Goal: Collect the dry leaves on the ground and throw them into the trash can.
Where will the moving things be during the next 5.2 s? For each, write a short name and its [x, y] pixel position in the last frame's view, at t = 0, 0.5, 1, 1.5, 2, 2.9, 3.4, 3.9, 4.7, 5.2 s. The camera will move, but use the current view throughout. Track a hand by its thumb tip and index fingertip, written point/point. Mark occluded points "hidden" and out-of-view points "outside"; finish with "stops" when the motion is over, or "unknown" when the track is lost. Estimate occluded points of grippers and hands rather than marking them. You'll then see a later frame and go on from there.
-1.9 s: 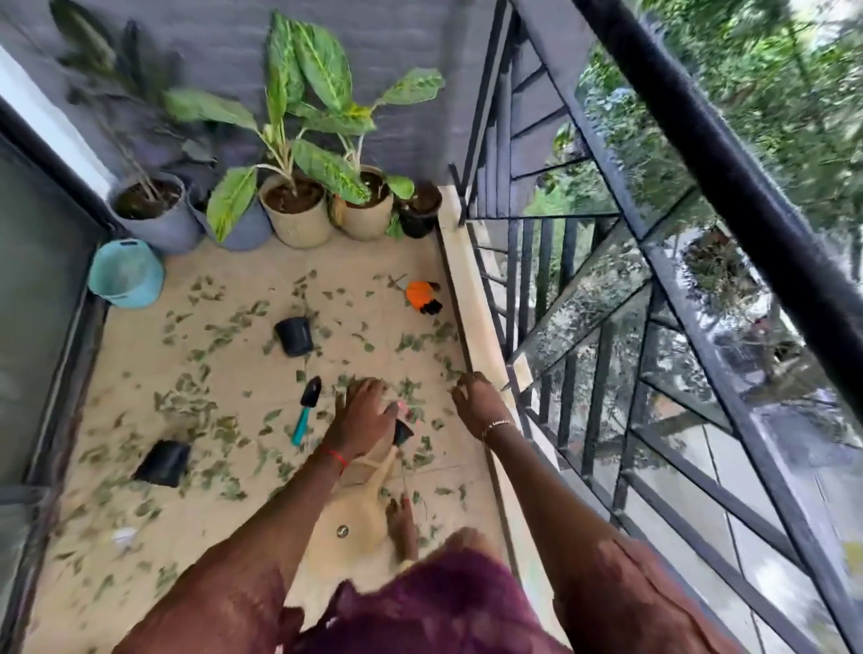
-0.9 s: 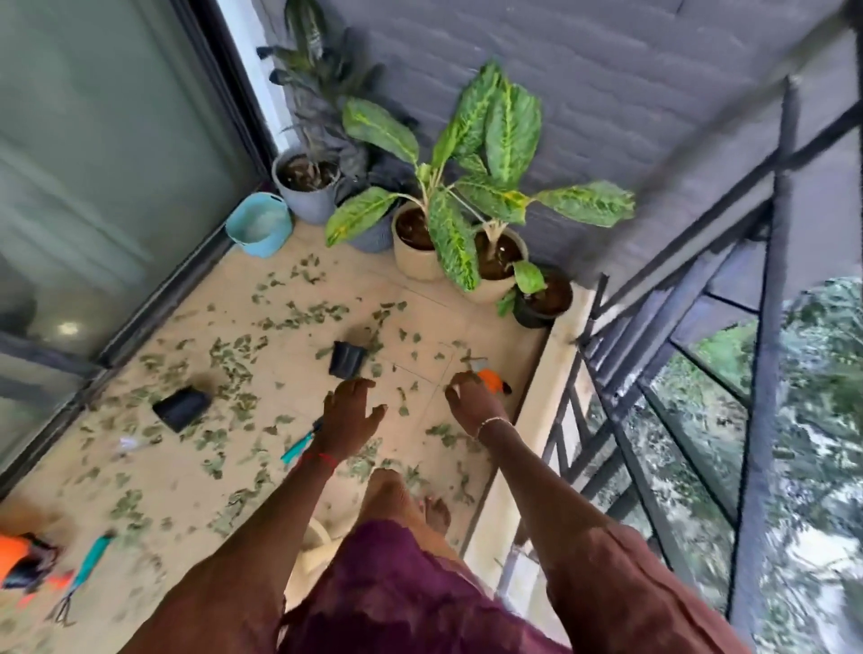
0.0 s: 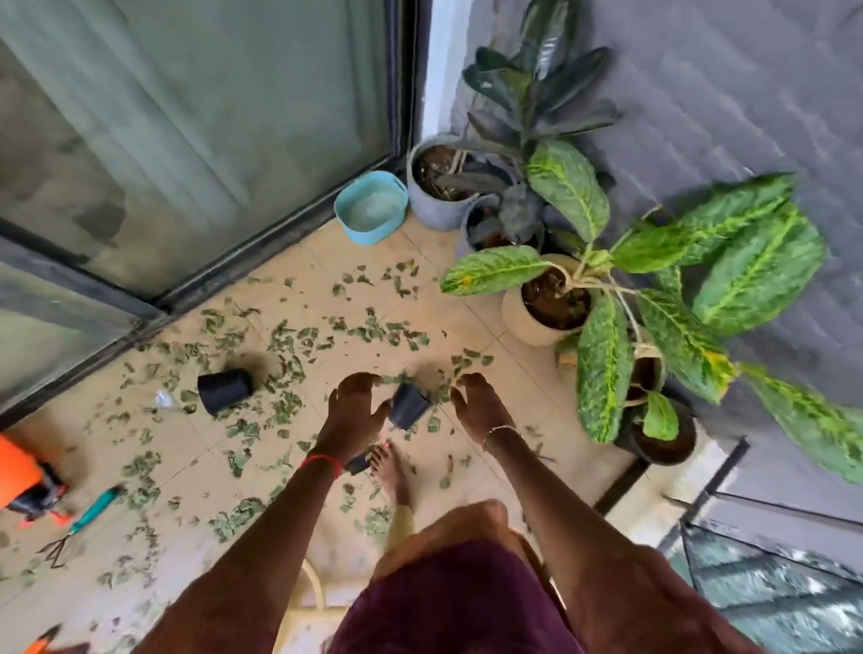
bunch of dry green leaves: [388, 332] [388, 332] [384, 331] [385, 329] [383, 330] [373, 325] [370, 324] [356, 323] [372, 323] [376, 327]
left hand: [384, 407]/[375, 387] [383, 339]/[370, 330] [382, 335]/[365, 315] [381, 329]/[367, 313] [379, 329]/[367, 315] [365, 321]/[349, 307] [358, 317]/[335, 304] [348, 316]/[331, 305] [362, 315]/[354, 304] [368, 317]/[362, 304]
right hand: [455, 388]/[460, 375] [410, 326]/[420, 315] [433, 321]/[451, 318] [418, 277]/[431, 269] [403, 269]/[411, 255] [365, 300]/[362, 285] [346, 287]/[342, 274] [340, 312]/[334, 309] [375, 300]/[376, 289] [384, 318]/[385, 307]

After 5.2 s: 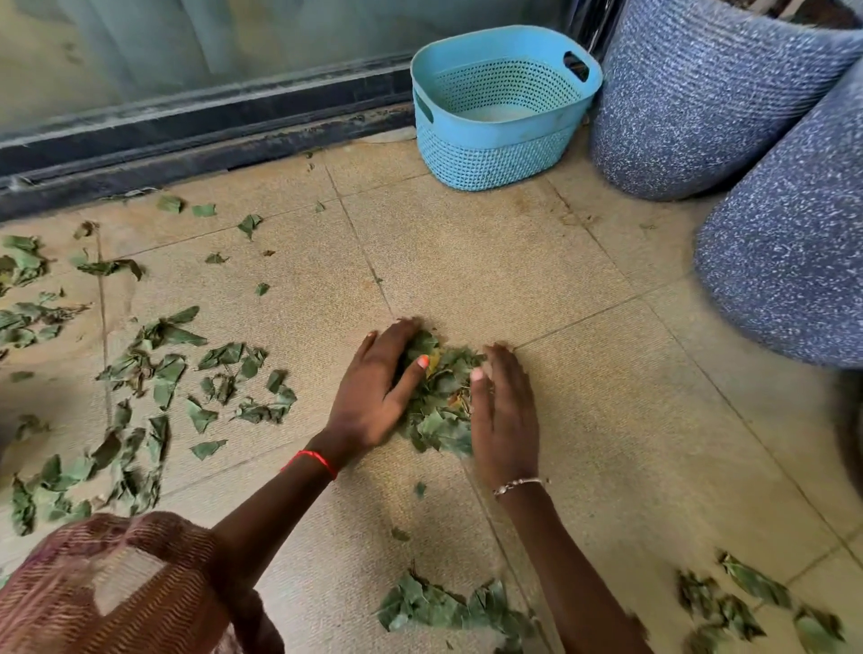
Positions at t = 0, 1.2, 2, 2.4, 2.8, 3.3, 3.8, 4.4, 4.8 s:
bunch of dry green leaves: [440, 394] [377, 405] [336, 415] [332, 421] [368, 442] [422, 457] [493, 489] [532, 521] [510, 520]
left hand: [425, 354]/[419, 316] [372, 362]/[399, 333] [315, 349]/[316, 362] [313, 358]/[313, 379] [376, 378]/[372, 389] [440, 389]/[449, 396] [519, 448]/[512, 434] [566, 480]/[552, 467] [540, 476]/[532, 466]
right hand: [476, 369]/[482, 343] [359, 356]/[356, 315] [392, 452]/[393, 389] [443, 467]/[412, 447] [425, 417]/[429, 399] [460, 433]/[438, 410] [781, 595]/[800, 563] outside [611, 577]/[667, 528]

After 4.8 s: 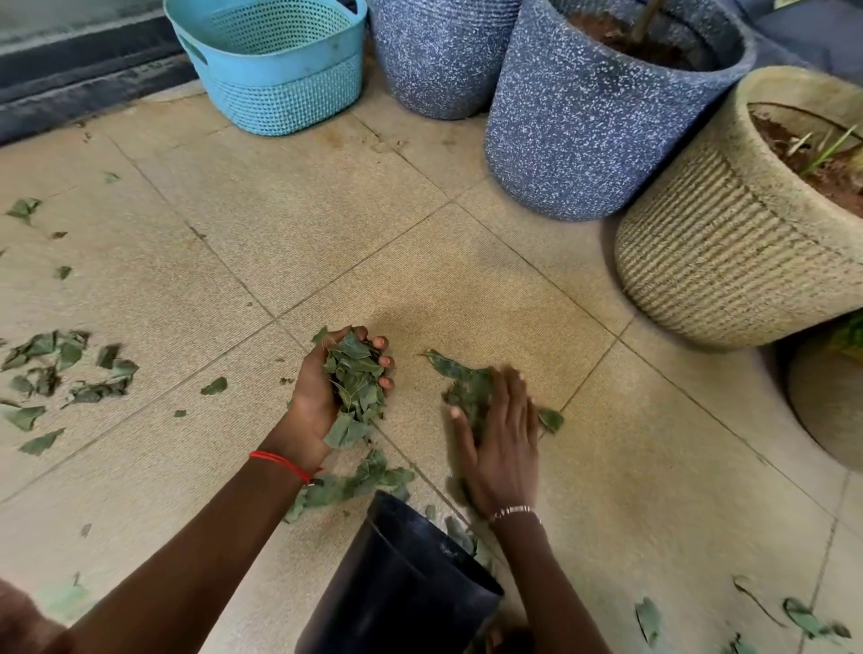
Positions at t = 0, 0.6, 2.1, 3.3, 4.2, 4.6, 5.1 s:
bunch of dry green leaves: [353, 383] [340, 387] [230, 378] [139, 397] [253, 372] [242, 376] [256, 386]
left hand: [362, 335]/[366, 340] [348, 340]/[351, 343] [225, 327]/[230, 330] [131, 353]/[132, 353] [246, 320]/[251, 322] [228, 327]/[236, 333] [242, 329]/[250, 338]
right hand: [457, 409]/[497, 365] [431, 462]/[488, 356] [304, 499]/[281, 399] [284, 368]/[303, 356] [392, 441]/[451, 362] [401, 337]/[435, 290] [488, 411]/[521, 373]

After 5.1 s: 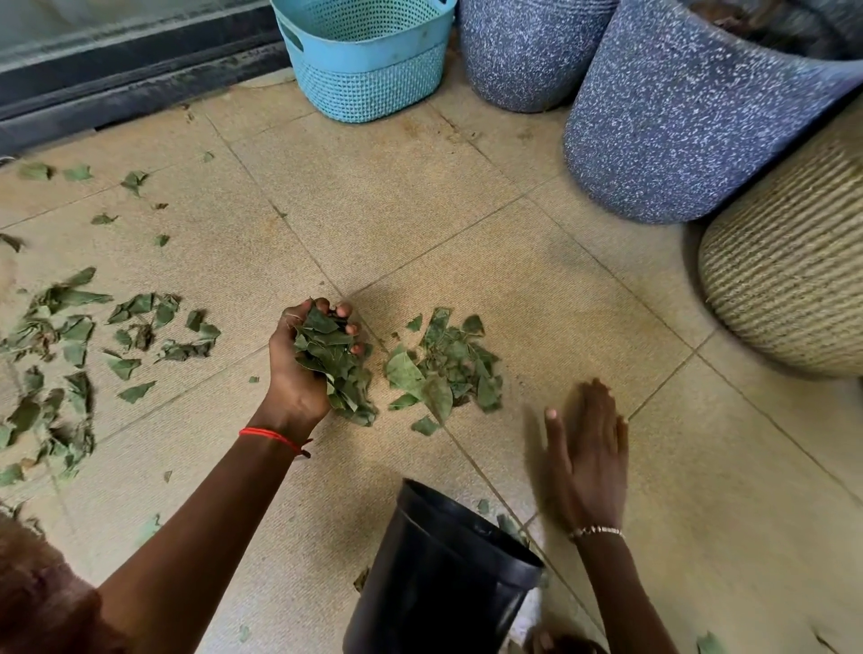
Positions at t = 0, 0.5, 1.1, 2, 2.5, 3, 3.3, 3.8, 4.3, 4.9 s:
bunch of dry green leaves: [330, 360] [335, 362] [390, 366] [304, 356] [279, 354] [287, 330] [261, 329] [218, 346] [214, 362] [264, 350]
left hand: [323, 304]/[328, 313] [323, 300]/[328, 318] [380, 336]/[384, 325] [286, 321]/[310, 311] unknown
right hand: [555, 411]/[588, 377] [445, 306]/[457, 280] [399, 336]/[417, 300] [288, 314]/[285, 316] [233, 307]/[245, 253] [290, 241]/[308, 222] [361, 235]/[372, 204] [331, 469]/[297, 338] [281, 383]/[277, 376] [285, 309]/[282, 296]

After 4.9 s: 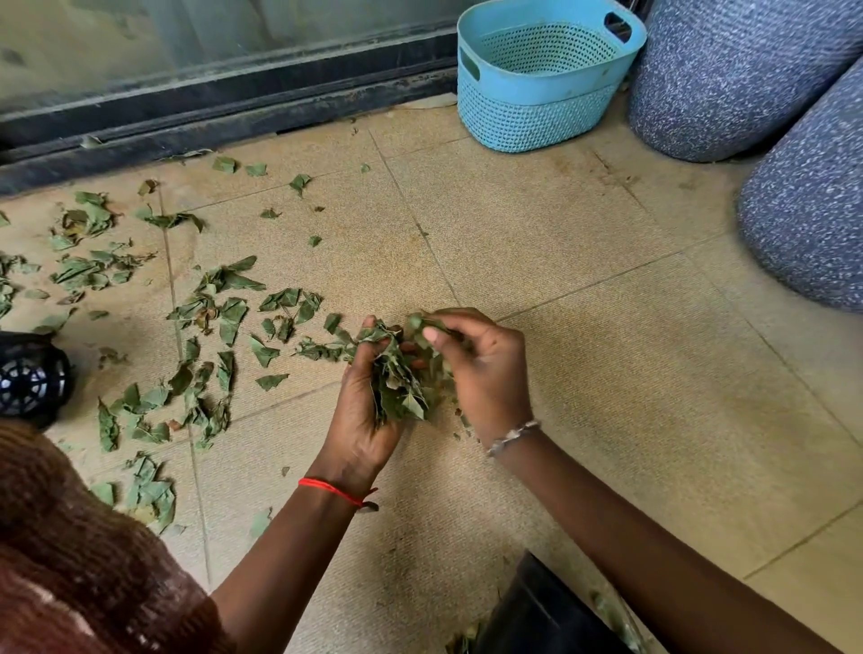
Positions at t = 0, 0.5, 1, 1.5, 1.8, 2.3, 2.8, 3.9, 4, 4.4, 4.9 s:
bunch of dry green leaves: [398, 369] [389, 376] [366, 378] [324, 372] [307, 372] [306, 379] [316, 377] [341, 387] stops
small clump of leaf scraps: hidden hidden [428, 440] [401, 409] [386, 407] [363, 455] [481, 362] [476, 442] [477, 444] [489, 419] [512, 405]
left hand: [392, 327]/[408, 314] [397, 321]/[410, 313] [377, 334]/[353, 321] [332, 340]/[300, 319] [302, 332]/[280, 321] [306, 345]/[276, 328] [317, 341]/[294, 329] [344, 349]/[310, 332] stops
right hand: [429, 334]/[428, 321] [407, 356]/[398, 305] [425, 336]/[448, 289] [367, 439]/[409, 322] [352, 443]/[360, 366] [385, 455]/[353, 460] [470, 350]/[461, 334] [435, 453]/[432, 440] [433, 456]/[430, 450] [453, 412]/[448, 410] [468, 417]/[467, 416]

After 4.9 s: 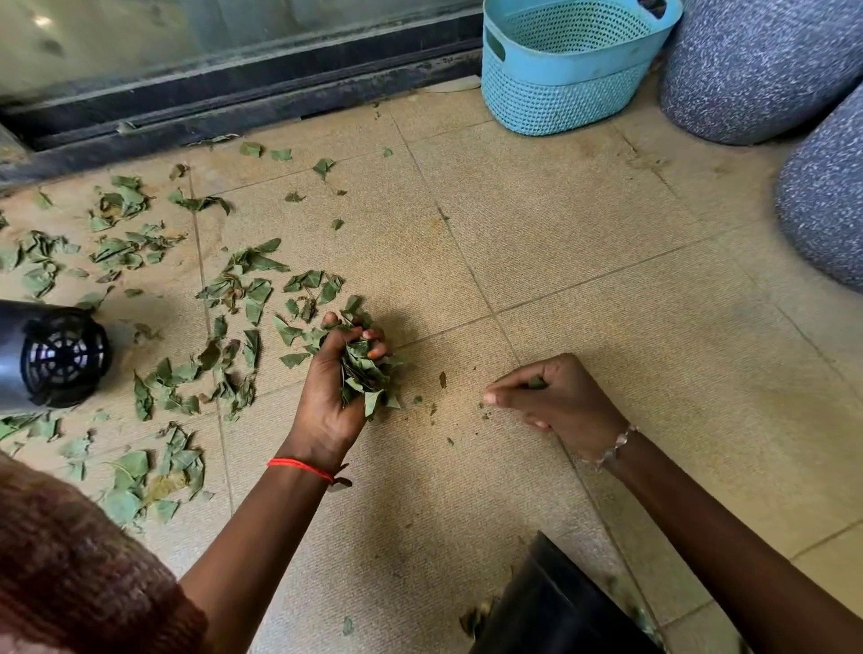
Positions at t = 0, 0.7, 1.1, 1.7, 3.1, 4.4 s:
small clump of leaf scraps: [531, 387] [510, 420] [532, 386] [487, 417] [468, 384] [452, 407]
right hand: [486, 398]/[485, 398] [484, 412]/[486, 422] [499, 364]/[512, 372] [444, 434]/[448, 424] [439, 388]/[441, 368] [427, 401]/[428, 411]

